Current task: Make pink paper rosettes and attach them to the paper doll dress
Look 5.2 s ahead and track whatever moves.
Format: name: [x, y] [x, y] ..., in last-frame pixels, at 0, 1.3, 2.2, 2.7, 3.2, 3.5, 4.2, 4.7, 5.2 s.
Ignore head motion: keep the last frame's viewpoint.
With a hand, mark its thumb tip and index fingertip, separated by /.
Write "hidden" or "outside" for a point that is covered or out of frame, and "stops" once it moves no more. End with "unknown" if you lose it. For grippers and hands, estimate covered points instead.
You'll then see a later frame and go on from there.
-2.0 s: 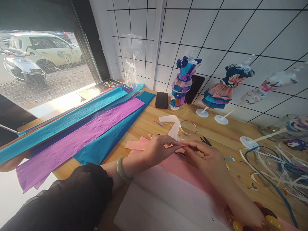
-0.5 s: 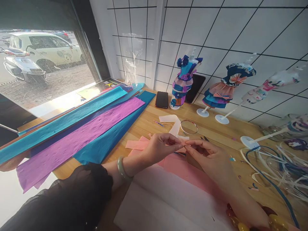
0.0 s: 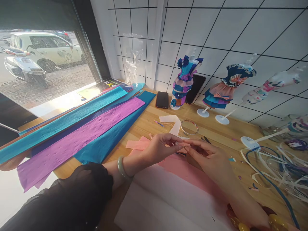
left hand: [185, 147]/[186, 143] [184, 147]/[183, 146] [182, 145]/[185, 145] [181, 146]/[183, 146] [182, 146]/[185, 146] [182, 146]/[185, 146] [184, 147]/[183, 146] [185, 146]/[185, 145] [185, 146]/[179, 145]
right hand: [187, 147]/[184, 142] [188, 148]/[181, 144] [190, 147]/[183, 146] [189, 147]/[182, 145] [188, 147]/[183, 145] [188, 148]/[183, 146] [189, 147]/[186, 146] [189, 146]/[185, 145] [189, 147]/[185, 149]

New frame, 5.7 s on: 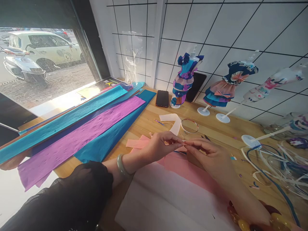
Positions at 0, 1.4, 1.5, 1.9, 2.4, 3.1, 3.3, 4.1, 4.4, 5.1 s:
left hand: [184, 145]/[184, 146] [183, 145]/[181, 147] [182, 145]/[181, 146] [184, 145]/[182, 147] [184, 144]/[180, 146] [183, 145]/[181, 137] [184, 147]/[183, 141] [183, 147]/[182, 148] stops
right hand: [188, 146]/[184, 145] [189, 146]/[183, 146] [189, 146]/[184, 145] [189, 145]/[185, 145] [189, 146]/[187, 148] [190, 146]/[189, 142] [189, 146]/[188, 142] [186, 147]/[184, 137] [186, 147]/[184, 138] [187, 148]/[183, 141]

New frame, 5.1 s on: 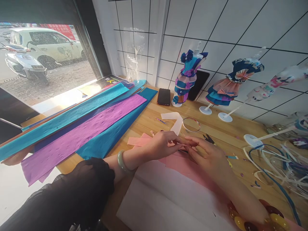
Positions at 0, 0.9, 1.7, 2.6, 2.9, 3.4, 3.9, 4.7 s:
pale pink paper strip: [178, 127] [177, 128] [178, 126] [179, 126] [179, 127] [181, 127] [184, 131] [183, 130]
left hand: [184, 146]/[185, 145] [182, 147]/[183, 147] [184, 142]/[184, 134] [183, 142]/[183, 132] [181, 141]/[182, 130] [179, 140]/[180, 126] [179, 140]/[179, 126] [181, 142]/[178, 125]
right hand: [189, 146]/[185, 139] [186, 149]/[182, 151] [190, 147]/[184, 144] [192, 144]/[185, 141] [190, 145]/[183, 141] [193, 144]/[185, 141] [190, 145]/[183, 142] [189, 146]/[182, 142]

